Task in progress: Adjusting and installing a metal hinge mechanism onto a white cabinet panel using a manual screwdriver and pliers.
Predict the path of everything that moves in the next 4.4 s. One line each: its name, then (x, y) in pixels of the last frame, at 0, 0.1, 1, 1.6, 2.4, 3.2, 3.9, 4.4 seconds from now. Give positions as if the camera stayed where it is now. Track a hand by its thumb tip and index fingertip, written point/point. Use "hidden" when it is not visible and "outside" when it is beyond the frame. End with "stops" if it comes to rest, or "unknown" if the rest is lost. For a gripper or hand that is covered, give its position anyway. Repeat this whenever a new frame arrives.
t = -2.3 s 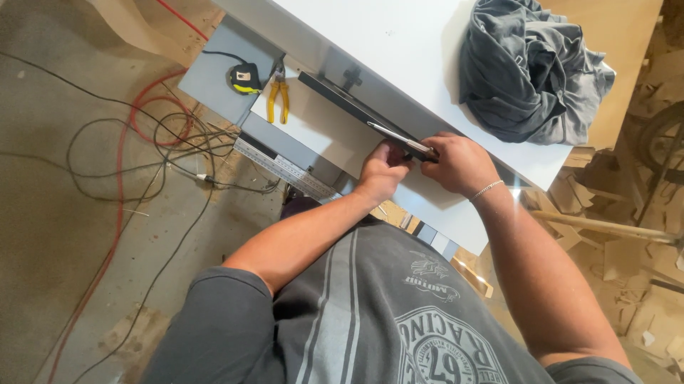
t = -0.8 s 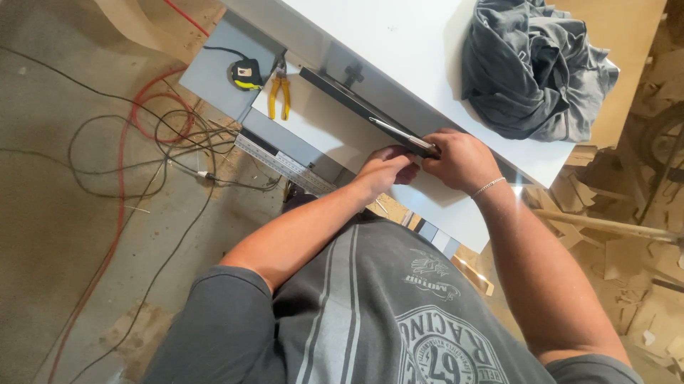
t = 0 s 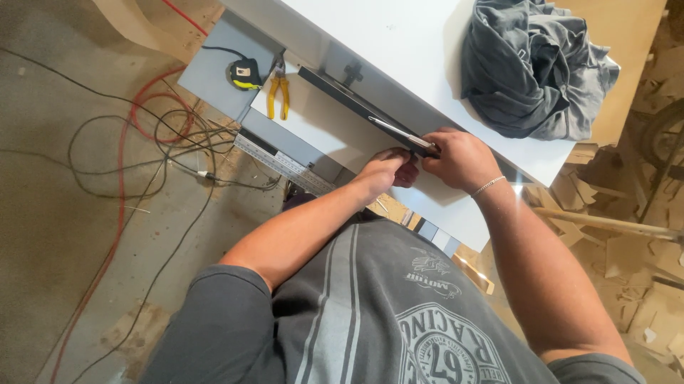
amber-handled screwdriver: (413, 138) (412, 137) (412, 138) (413, 136) (412, 138) (441, 164) (437, 183) (423, 174)
black hinged cabinet door: (375, 117) (375, 117) (375, 118) (375, 115) (375, 118) (386, 154) (377, 148) (375, 149)
small silver screw: hidden hidden hidden hidden hidden (388, 178) (384, 178) (374, 173)
left hand: (409, 153)/(416, 160) (414, 157)/(412, 156) (409, 151)/(417, 158) (414, 155)/(414, 156) (420, 154)/(418, 149) (393, 195)/(390, 198) (379, 170)/(372, 207) (378, 174)/(382, 195)
right hand: (424, 164)/(425, 147) (423, 165)/(426, 146) (425, 164)/(425, 148) (424, 163)/(426, 147) (427, 164)/(426, 144) (453, 193)/(448, 172) (460, 199)/(459, 185) (442, 184)/(434, 172)

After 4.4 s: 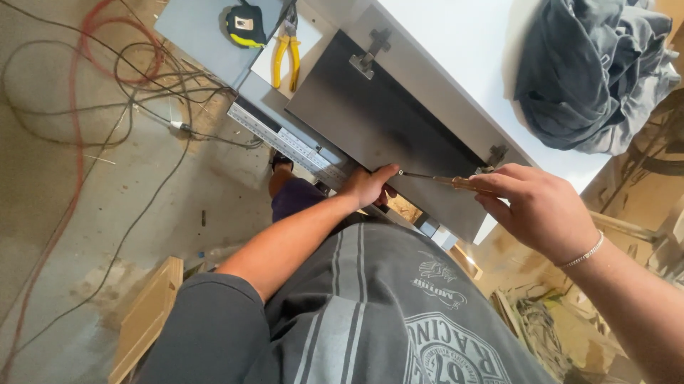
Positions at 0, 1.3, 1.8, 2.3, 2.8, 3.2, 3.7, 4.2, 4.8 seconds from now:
amber-handled screwdriver: (457, 182) (450, 179) (450, 172) (451, 177) (450, 175) (448, 177) (448, 173) (469, 158) (455, 164)
right hand: (479, 197)/(472, 182) (473, 191)/(464, 180) (474, 175)/(479, 172) (471, 190)/(484, 182) (462, 186)/(501, 175) (463, 187)/(485, 178) (465, 184)/(467, 171) (504, 161)/(483, 150) (506, 155)/(462, 155)

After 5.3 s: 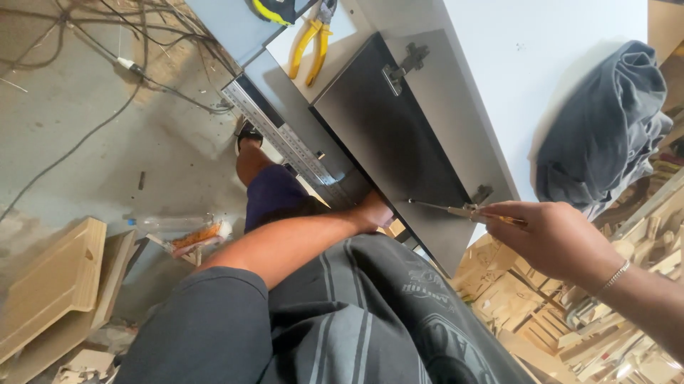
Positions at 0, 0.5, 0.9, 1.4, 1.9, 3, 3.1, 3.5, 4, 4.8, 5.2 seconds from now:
amber-handled screwdriver: (470, 213) (469, 211) (471, 212) (481, 214) (482, 208) (480, 209) (479, 210) (491, 209) (491, 204) stops
small silver screw: (410, 201) (410, 202) (411, 202) (420, 204) (421, 203) (416, 200) (416, 201) (426, 204) stops
left hand: (404, 200)/(392, 213) (406, 202)/(395, 215) (406, 205)/(397, 219) (415, 202)/(393, 215) (405, 210)/(399, 228) (407, 212)/(404, 224) (408, 212)/(404, 223) (412, 217)/(402, 230) (415, 216)/(415, 214) (421, 213)/(422, 207) (414, 208)/(406, 226)
right hand: (490, 225)/(484, 221) (518, 217)/(475, 207) (492, 223)/(479, 214) (519, 235)/(511, 225) (540, 215)/(492, 212) (509, 223)/(490, 212) (506, 223)/(491, 214) (545, 223)/(533, 213) (552, 207)/(514, 196) (526, 210)/(523, 204) (563, 193)/(515, 186)

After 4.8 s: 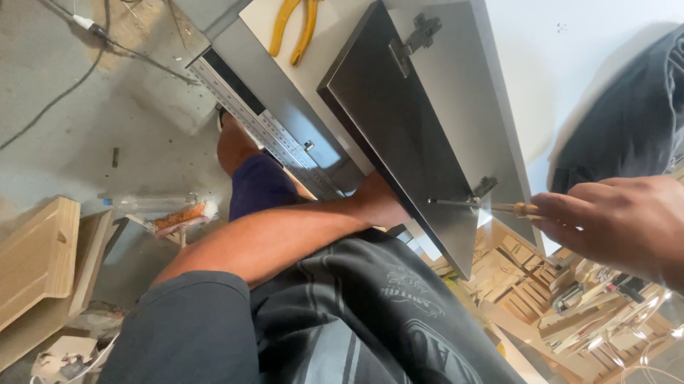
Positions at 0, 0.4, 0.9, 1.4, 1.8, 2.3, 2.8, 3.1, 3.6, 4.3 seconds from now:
amber-handled screwdriver: (502, 207) (506, 203) (491, 204) (488, 209) (490, 206) (489, 207) (493, 209) (497, 212) (504, 203) (492, 209)
black hinged cabinet door: (409, 139) (411, 139) (400, 137) stops
small silver screw: (431, 201) (432, 201) (421, 200) stops
left hand: (422, 208)/(423, 199) (415, 203)/(406, 223) (409, 201)/(406, 209) (395, 204)/(403, 212) (401, 185)/(409, 196) (398, 194)/(407, 205) (399, 191)/(405, 201) (398, 194)/(405, 198) (399, 201)/(404, 208) (397, 191)/(401, 214)
right hand: (544, 215)/(540, 207) (586, 197)/(534, 188) (561, 202)/(518, 197) (560, 206)/(514, 205) (575, 215)/(517, 197) (537, 221)/(526, 199) (533, 229)/(528, 203) (541, 233)/(536, 206) (554, 223)/(549, 194) (551, 233)/(527, 200)

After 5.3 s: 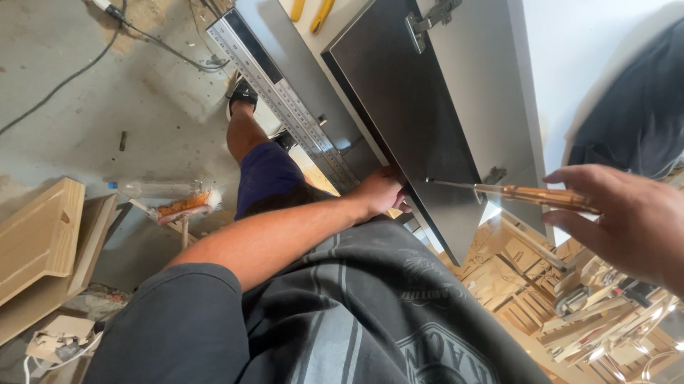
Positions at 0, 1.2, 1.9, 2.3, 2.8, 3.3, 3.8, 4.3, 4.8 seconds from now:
amber-handled screwdriver: (509, 192) (505, 191) (517, 182) stops
left hand: (407, 178)/(417, 181) (412, 181)/(420, 176) (411, 179)/(416, 170) (416, 184)/(422, 180) (407, 184)/(397, 186) (412, 184)/(416, 170) (409, 181)/(411, 169) (405, 183)/(402, 174) (408, 179)/(412, 184)
right hand: (550, 215)/(550, 177) (559, 207)/(557, 187) (566, 184)/(569, 185) (564, 208)/(576, 176) (567, 175)/(573, 210) (573, 180)/(577, 178) (560, 205)/(565, 176) (559, 183)/(577, 209) (571, 183)/(562, 183)

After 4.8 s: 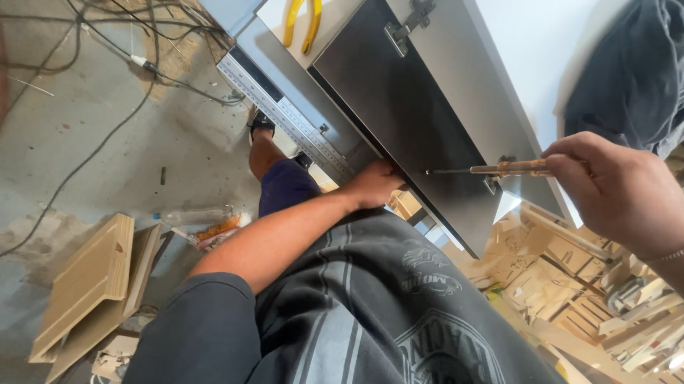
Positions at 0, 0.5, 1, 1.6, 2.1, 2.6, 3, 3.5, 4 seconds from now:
amber-handled screwdriver: (507, 169) (503, 173) (503, 176) (500, 178) (508, 169) (582, 219) (450, 172) (473, 207) (500, 246)
black hinged cabinet door: (407, 122) (409, 124) (412, 125) (408, 127) (411, 127) (420, 126) (417, 130) (430, 124) (419, 134)
small silver screw: (427, 172) (422, 172) (422, 172) (420, 174) (421, 175) (422, 175) (429, 174) (447, 177) (468, 180)
left hand: (408, 177)/(414, 183) (404, 177)/(408, 181) (400, 177)/(398, 177) (399, 183)/(397, 186) (404, 175)/(413, 176) (398, 173)/(403, 177) (401, 172)/(401, 181) (395, 171)/(389, 183) (369, 149)/(360, 165)
right hand: (556, 159)/(551, 161) (538, 183)/(543, 169) (528, 196)/(542, 154) (538, 194)/(527, 185) (534, 186)/(536, 164) (631, 267)/(615, 218) (441, 179)/(449, 169) (434, 171)/(438, 170) (504, 186)/(494, 194)

